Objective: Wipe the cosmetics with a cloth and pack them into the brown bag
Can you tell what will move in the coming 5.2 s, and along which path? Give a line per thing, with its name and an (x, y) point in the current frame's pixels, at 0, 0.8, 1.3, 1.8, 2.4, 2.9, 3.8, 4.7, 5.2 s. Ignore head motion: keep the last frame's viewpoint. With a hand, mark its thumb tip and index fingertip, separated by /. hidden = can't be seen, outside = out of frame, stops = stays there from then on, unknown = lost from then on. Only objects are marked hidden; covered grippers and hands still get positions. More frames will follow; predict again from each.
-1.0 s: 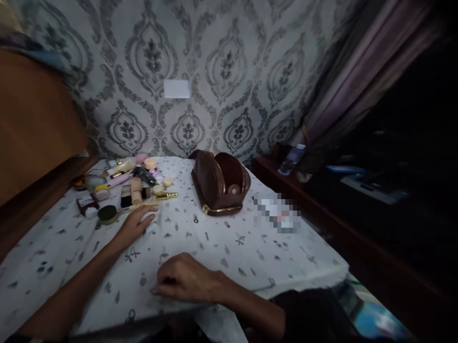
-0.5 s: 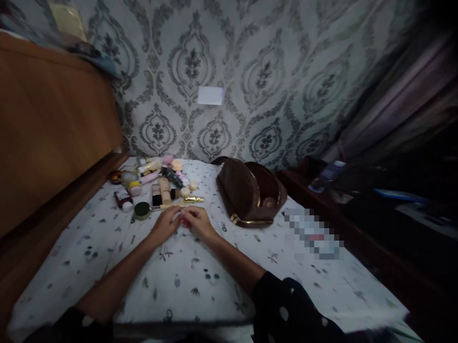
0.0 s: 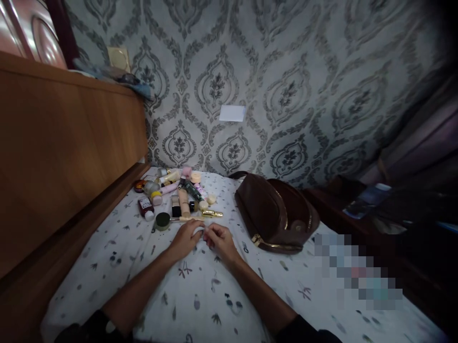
frosted glass jar with gold lid: (151, 188) (151, 188) (150, 186) (153, 176) (225, 236) (223, 240) (221, 240) (225, 239) (225, 244)
small white wiping cloth: (200, 232) (202, 233) hidden hidden (197, 233) (221, 239) (215, 241) (231, 247) (228, 241)
right hand: (203, 227)/(205, 236) (198, 197)/(199, 204) (147, 191)/(154, 184) (152, 179)/(155, 179) (218, 247)/(218, 228) (216, 254)/(218, 223) (215, 255)/(218, 229) (220, 251)/(222, 234) (215, 255)/(218, 235)

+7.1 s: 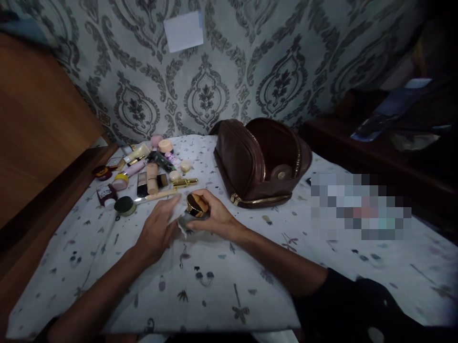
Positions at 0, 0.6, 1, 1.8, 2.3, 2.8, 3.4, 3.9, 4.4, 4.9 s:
left hand: (176, 216)/(183, 198) (174, 216)/(182, 206) (176, 218)/(189, 207) (173, 213)/(180, 206) (172, 213)/(179, 206) (177, 219)/(187, 212) (172, 211)/(177, 207) (173, 213)/(179, 207) (175, 217)/(182, 206) (172, 212)/(176, 205)
right hand: (186, 226)/(190, 199) (189, 219)/(183, 196) (190, 215)/(184, 196) (193, 212)/(188, 196) (191, 215)/(190, 197) (187, 220)/(186, 197) (192, 219)/(186, 195) (190, 220)/(194, 199) (193, 224)/(188, 201) (191, 218)/(194, 198)

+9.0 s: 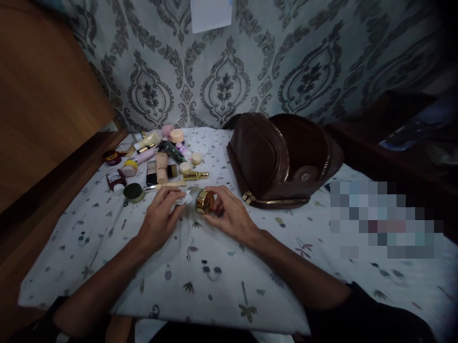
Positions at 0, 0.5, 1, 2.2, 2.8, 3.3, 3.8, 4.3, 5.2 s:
small white wiping cloth: (184, 199) (186, 203) (184, 201) (184, 200) (194, 204) (185, 199) (196, 205) (186, 199) (186, 200)
left hand: (181, 202)/(187, 197) (184, 206)/(190, 200) (183, 204)/(189, 197) (182, 202)/(188, 197) (187, 210)/(195, 202) (182, 202)/(187, 196) (189, 212)/(197, 203) (183, 203)/(189, 196) (183, 204)/(187, 200)

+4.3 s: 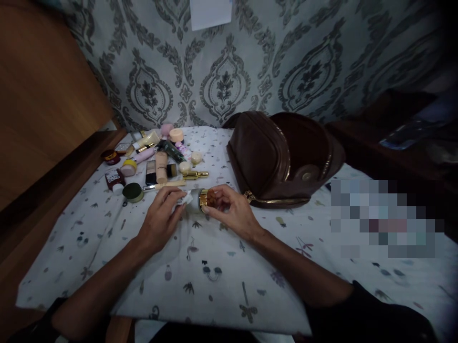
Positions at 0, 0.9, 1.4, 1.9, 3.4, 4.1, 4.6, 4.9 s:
frosted glass jar with gold lid: (200, 200) (201, 197) (200, 199) (203, 193) (199, 214) (204, 221) (196, 216) (194, 219)
small white wiping cloth: (185, 199) (186, 200) (192, 206) (203, 216) (179, 206) (203, 214) (176, 217) (176, 202)
left hand: (183, 203)/(189, 195) (182, 204)/(187, 200) (188, 211)/(196, 206) (200, 225)/(209, 223) (182, 205)/(185, 202) (195, 219)/(206, 217) (174, 219)/(181, 216) (187, 200)/(187, 199)
right hand: (203, 207)/(208, 194) (204, 206)/(206, 188) (204, 206)/(206, 189) (215, 187)/(211, 192) (195, 233)/(193, 206) (190, 232)/(192, 210) (191, 238)/(191, 208) (193, 238)/(196, 186)

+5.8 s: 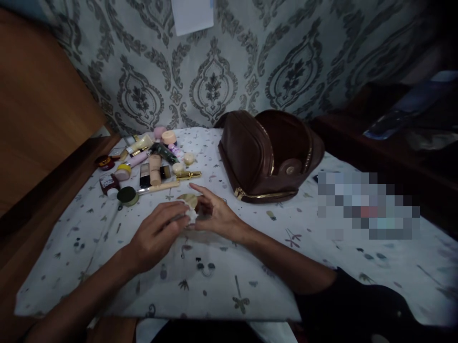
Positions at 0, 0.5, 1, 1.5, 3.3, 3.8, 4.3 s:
frosted glass jar with gold lid: (189, 207) (190, 210) (198, 198) (200, 199) hidden hidden hidden
small white wiping cloth: (190, 216) (168, 202) (174, 206) (187, 198) (191, 204) stops
left hand: (182, 224)/(192, 224) (174, 200)/(175, 195) (180, 201)/(180, 195) (184, 206)/(193, 200) (194, 200)/(189, 197) stops
right hand: (189, 229)/(188, 183) (198, 217)/(187, 190) (205, 185)/(197, 188) (205, 192)/(197, 188) unknown

